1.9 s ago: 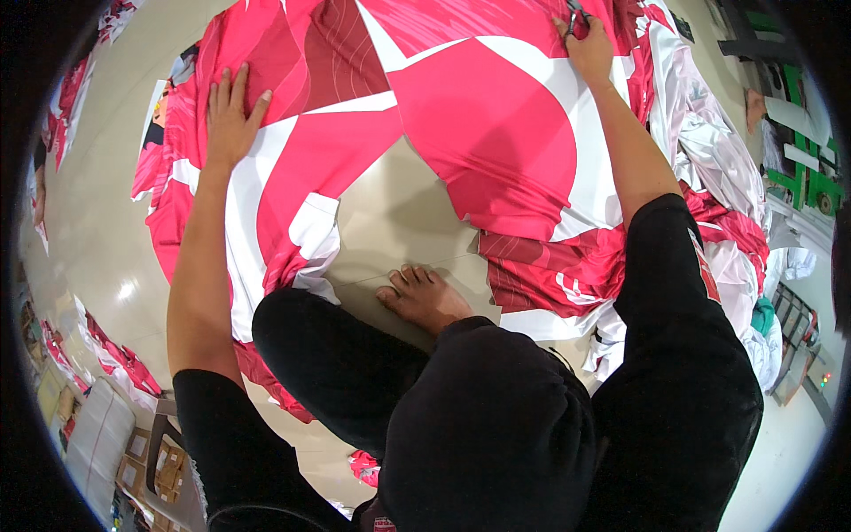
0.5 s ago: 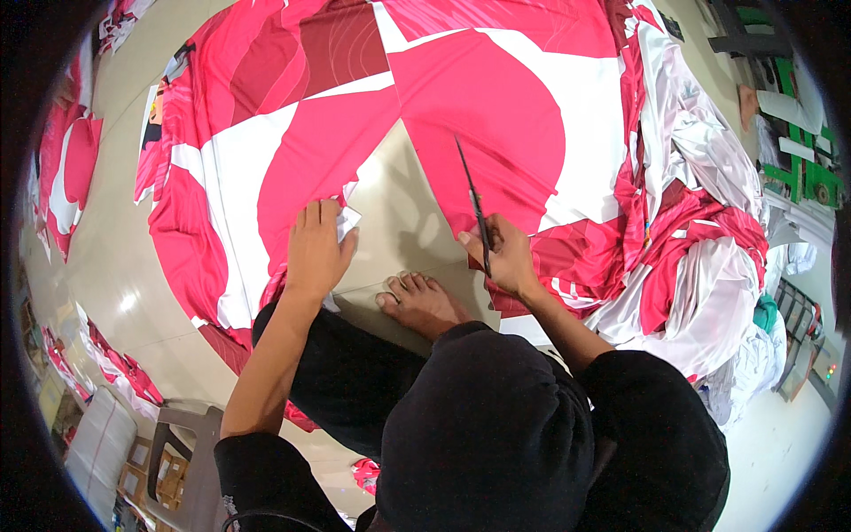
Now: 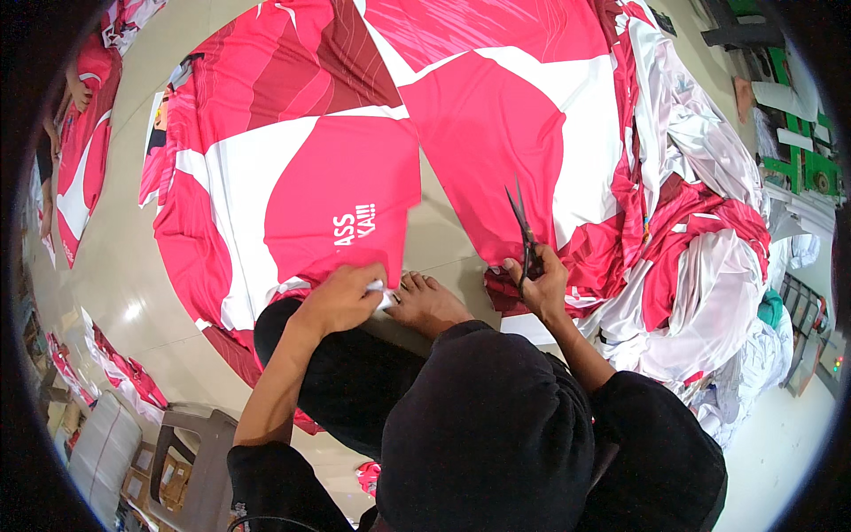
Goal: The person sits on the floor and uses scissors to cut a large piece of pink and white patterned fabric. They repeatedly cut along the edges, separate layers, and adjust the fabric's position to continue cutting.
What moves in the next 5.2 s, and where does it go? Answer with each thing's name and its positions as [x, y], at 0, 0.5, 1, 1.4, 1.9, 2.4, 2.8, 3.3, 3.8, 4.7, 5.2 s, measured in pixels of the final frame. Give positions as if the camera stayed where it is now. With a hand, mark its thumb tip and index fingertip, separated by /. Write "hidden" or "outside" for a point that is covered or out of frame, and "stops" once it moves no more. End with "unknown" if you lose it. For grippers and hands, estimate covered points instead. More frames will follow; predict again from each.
black-handled scissors: [527, 239] [541, 119] [553, 142] [561, 157] [455, 236] [432, 200] [430, 192] [430, 195] [431, 195] [418, 165] [417, 158]
pink wave-patterned fabric panel: [279, 140] [287, 136] [289, 151] [285, 159] stops
left hand: [376, 295]/[377, 288] [271, 194]/[242, 162] [282, 227]/[241, 202] [327, 220]/[314, 199] [401, 231]/[399, 213] [396, 236]/[391, 219] stops
right hand: [507, 263]/[529, 261] [528, 143]/[558, 132] [537, 162]/[570, 152] [538, 173]/[569, 167] [453, 261]/[464, 278] [423, 213]/[435, 236] [419, 205]/[432, 226] [418, 208]/[427, 227] [419, 207]/[429, 227] [406, 183]/[425, 201] [408, 178]/[424, 197]

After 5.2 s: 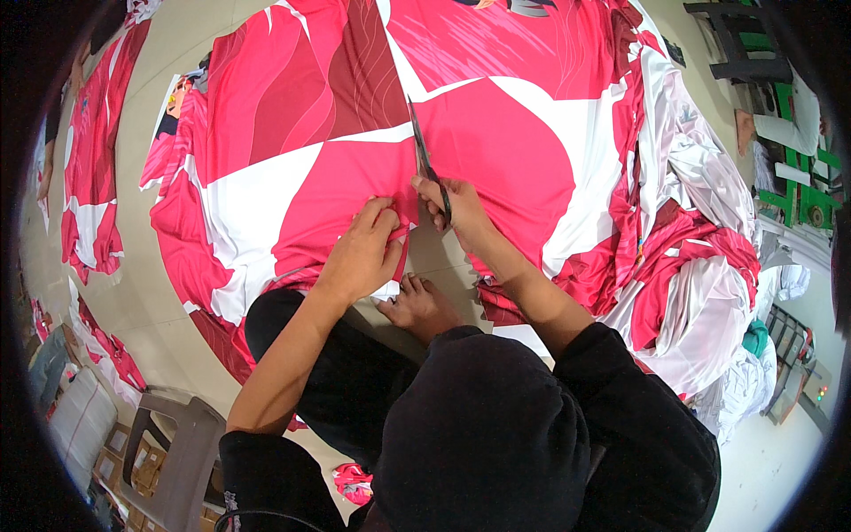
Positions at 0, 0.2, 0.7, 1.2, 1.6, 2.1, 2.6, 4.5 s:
black-handled scissors: [425, 162] [422, 152] [420, 148] [460, 158] [615, 139] [639, 209] hidden hidden
large pink and white printed fabric: [492, 140] [493, 141] [494, 143] [499, 139] [515, 150] [514, 171] [493, 180] [515, 160]
pink wave-patterned fabric panel: [293, 153] [293, 154] [293, 157] [294, 157] [296, 161] [309, 199] [271, 218] hidden
right hand: [414, 180]/[428, 201] [410, 166]/[427, 188] [405, 159]/[426, 181] [456, 175]/[464, 196] [600, 154]/[624, 149] [621, 209]/[637, 213] outside outside

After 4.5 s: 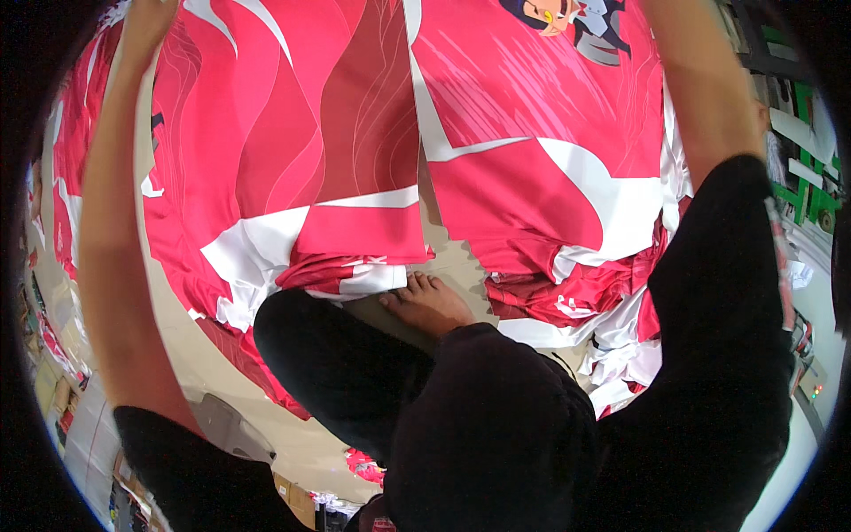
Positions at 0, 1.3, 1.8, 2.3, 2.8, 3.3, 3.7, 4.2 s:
black-handled scissors: hidden [600, 181] [600, 198] [537, 225] [603, 187] [603, 197] [495, 264] [456, 240]
large pink and white printed fabric: [532, 146] [545, 155] [551, 163] [551, 166] [554, 167] [548, 160] [555, 164] [553, 170]
pink wave-patterned fabric panel: hidden [289, 145] [298, 155] [301, 165] [299, 146] [292, 152] [287, 182] [288, 195]
right hand: outside [585, 190]/[610, 185] [577, 215]/[603, 209] [527, 241]/[556, 233] [583, 204]/[608, 196] [586, 209]/[611, 206] [488, 280]/[490, 287] [446, 260]/[456, 272]

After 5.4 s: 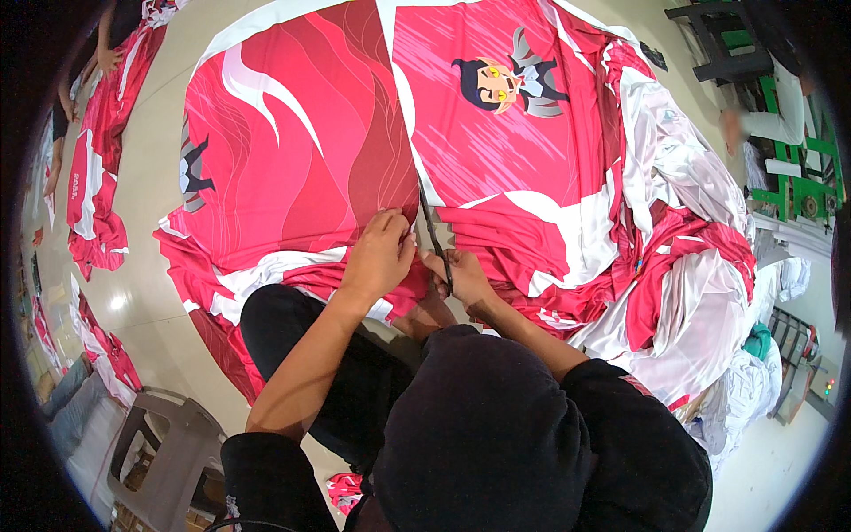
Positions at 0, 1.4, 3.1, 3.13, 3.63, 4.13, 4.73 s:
black-handled scissors: [435, 242] [425, 197] [418, 166] [417, 166] [413, 142] [410, 126] [407, 112]
right hand: [424, 251]/[434, 274] [409, 201]/[418, 225] [401, 173]/[416, 196] [401, 174]/[416, 196] [398, 153]/[418, 174] [396, 135]/[412, 155] [391, 119]/[408, 138]

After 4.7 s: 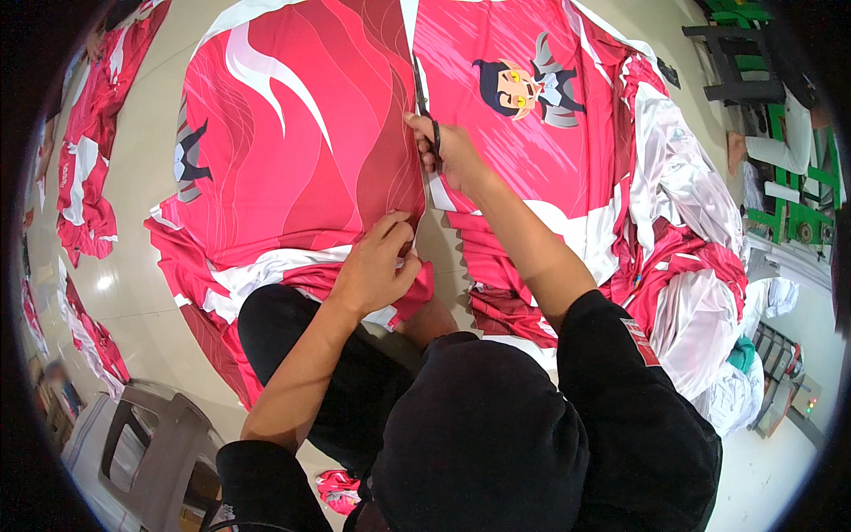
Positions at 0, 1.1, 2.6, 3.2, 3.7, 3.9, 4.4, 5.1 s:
black-handled scissors: [424, 112] [422, 83] [416, 47] [417, 37] [415, 38] [421, 34] [420, 35] [420, 24]
large pink and white printed fabric: [545, 173] [554, 170] [570, 162] [578, 157] [581, 152] [586, 151] [513, 219] [495, 189]
right hand: [407, 118]/[422, 139] [404, 91]/[421, 110] [396, 53]/[412, 69] [393, 37]/[410, 52] [391, 36]/[402, 47] [393, 23]/[404, 37] [393, 16]/[405, 28] [393, 8]/[406, 20]

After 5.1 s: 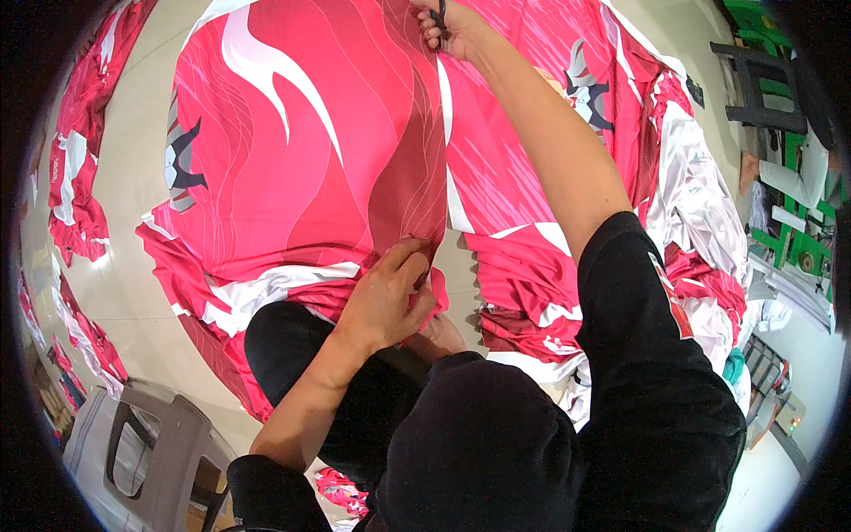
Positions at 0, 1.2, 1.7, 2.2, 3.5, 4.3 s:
black-handled scissors: [440, 19] hidden [522, 143] [548, 226] hidden hidden
large pink and white printed fabric: [519, 226] [620, 234] [620, 234] [620, 234] [663, 285] [562, 197]
pink wave-patterned fabric panel: [299, 193] [294, 202] [243, 203] [224, 252] hidden hidden
left hand: [425, 288]/[422, 269] [416, 286]/[416, 272] [239, 295]/[201, 291] [176, 331]/[174, 313] [510, 256]/[515, 216] [148, 154]/[140, 147]
right hand: outside/[424, 12] outside [504, 164]/[509, 186] [504, 260]/[507, 264] [535, 387]/[538, 384] [505, 417]/[510, 414]

